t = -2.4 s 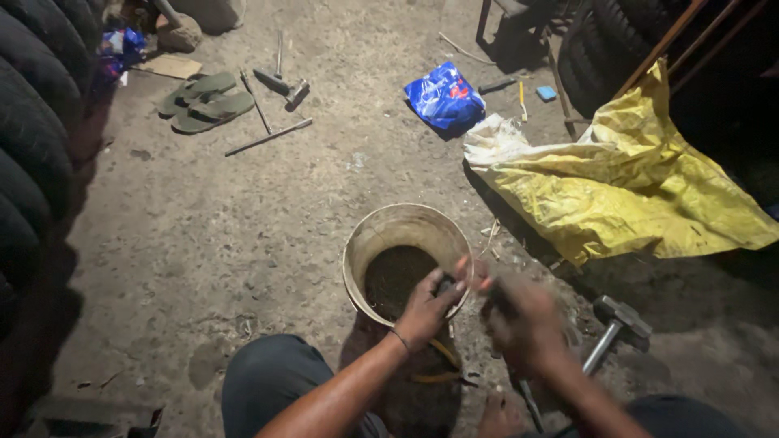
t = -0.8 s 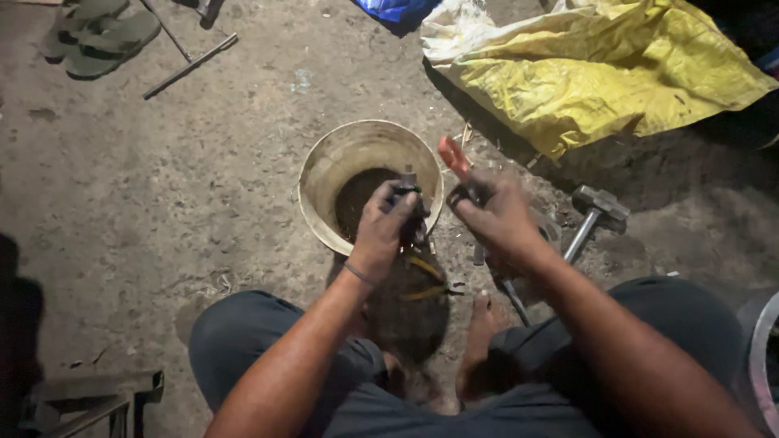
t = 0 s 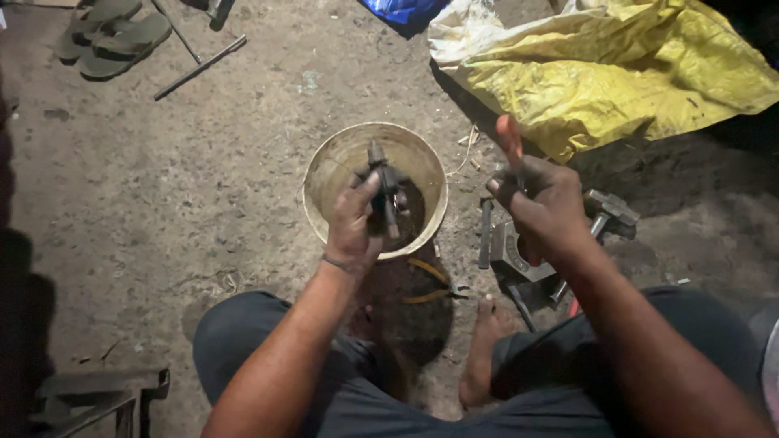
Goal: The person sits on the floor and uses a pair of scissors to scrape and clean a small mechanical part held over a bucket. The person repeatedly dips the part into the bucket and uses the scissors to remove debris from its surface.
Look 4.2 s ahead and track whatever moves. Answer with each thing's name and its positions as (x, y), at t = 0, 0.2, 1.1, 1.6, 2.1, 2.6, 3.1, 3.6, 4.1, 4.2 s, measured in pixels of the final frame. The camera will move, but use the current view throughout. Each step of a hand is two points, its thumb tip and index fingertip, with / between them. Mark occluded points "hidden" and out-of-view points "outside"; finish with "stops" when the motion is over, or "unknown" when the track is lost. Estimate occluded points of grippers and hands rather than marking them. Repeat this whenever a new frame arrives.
orange-handled scissors: (517, 168) (509, 173) (475, 183) (504, 175) (439, 214) (483, 168) (436, 231) (623, 194) (449, 181) (440, 192)
small dark metal rotor with shaft: (385, 185) (394, 191) (406, 199) (376, 183) (397, 195) (405, 193) (385, 202) (381, 188) (348, 199) (349, 199)
left hand: (375, 177)/(383, 174) (398, 190)/(397, 179) (426, 208)/(396, 187) (362, 174)/(366, 167) (391, 190)/(396, 182) (417, 201)/(400, 183) (403, 215)/(392, 198) (396, 198)/(389, 180) (333, 178)/(348, 162) (326, 180)/(348, 162)
right hand: (496, 185)/(500, 184) (500, 190)/(493, 164) (459, 195)/(461, 169) (485, 193)/(486, 187) (437, 222)/(430, 198) (461, 190)/(469, 196) (444, 227)/(444, 215) (586, 193)/(594, 154) (435, 183)/(432, 196) (427, 190)/(423, 202)

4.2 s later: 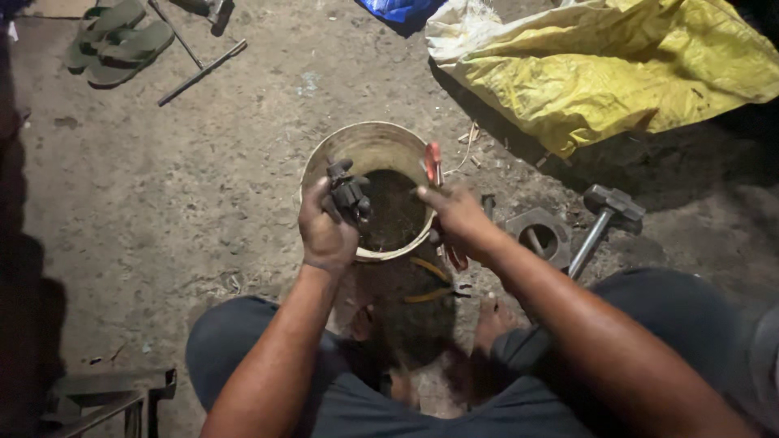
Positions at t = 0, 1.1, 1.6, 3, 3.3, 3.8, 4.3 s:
orange-handled scissors: (438, 189) (445, 192) (541, 182) (501, 200) (502, 197) (499, 197) (499, 216)
small dark metal rotor with shaft: (348, 195) (397, 194) (407, 205) (421, 225) (424, 225) (418, 228) (418, 232)
left hand: (325, 177)/(348, 159) (382, 190)/(395, 169) (405, 213)/(410, 178) (403, 203)/(421, 217) (406, 207)/(412, 219) (396, 215)/(418, 211) (395, 223)/(425, 207)
right hand: (425, 186)/(422, 199) (425, 206)/(420, 197) (478, 193)/(472, 190) (457, 211)/(458, 206) (460, 209)/(463, 202) (460, 208)/(459, 203) (453, 228)/(449, 213)

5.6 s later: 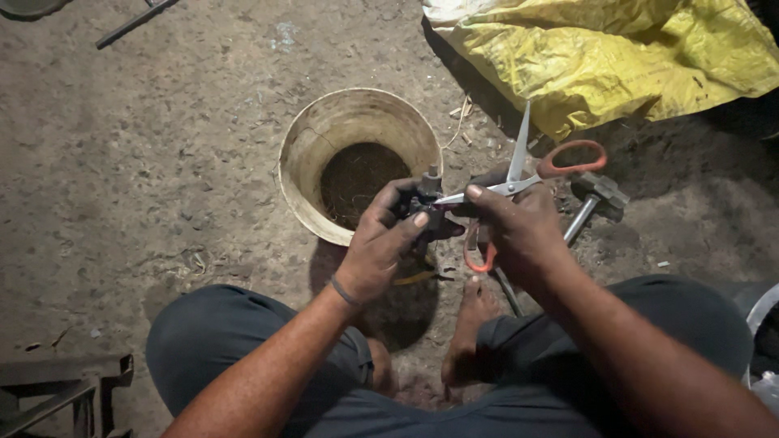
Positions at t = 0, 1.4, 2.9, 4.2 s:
orange-handled scissors: (512, 187) (508, 166) (475, 192) (441, 211)
small dark metal rotor with shaft: (425, 204) (372, 188) (408, 207) (397, 211)
left hand: (423, 218)/(425, 187) (368, 173)/(379, 159) (431, 220)/(412, 196) (393, 208)/(416, 205)
right hand: (471, 193)/(475, 190) (509, 191)/(506, 175) (455, 206)/(461, 202) (449, 232)/(444, 216)

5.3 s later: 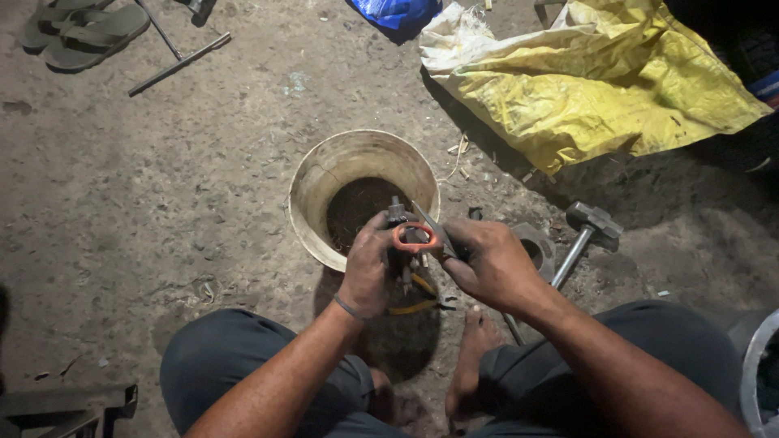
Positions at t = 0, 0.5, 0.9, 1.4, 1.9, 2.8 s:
orange-handled scissors: (438, 243) (437, 244) (440, 240) (481, 206) (482, 224) (434, 224)
small dark metal rotor with shaft: (402, 237) (401, 238) (403, 238) (412, 228) (382, 212) (401, 226)
left hand: (397, 230)/(416, 221) (396, 231)/(415, 219) (400, 229)/(418, 220) (435, 241)/(423, 223) (407, 211)/(392, 198) (400, 208)/(406, 201)
right hand: (447, 259)/(434, 236) (447, 260)/(435, 239) (452, 252)/(447, 242) (476, 225)/(478, 221) (474, 231)/(479, 230) (439, 238)/(427, 215)

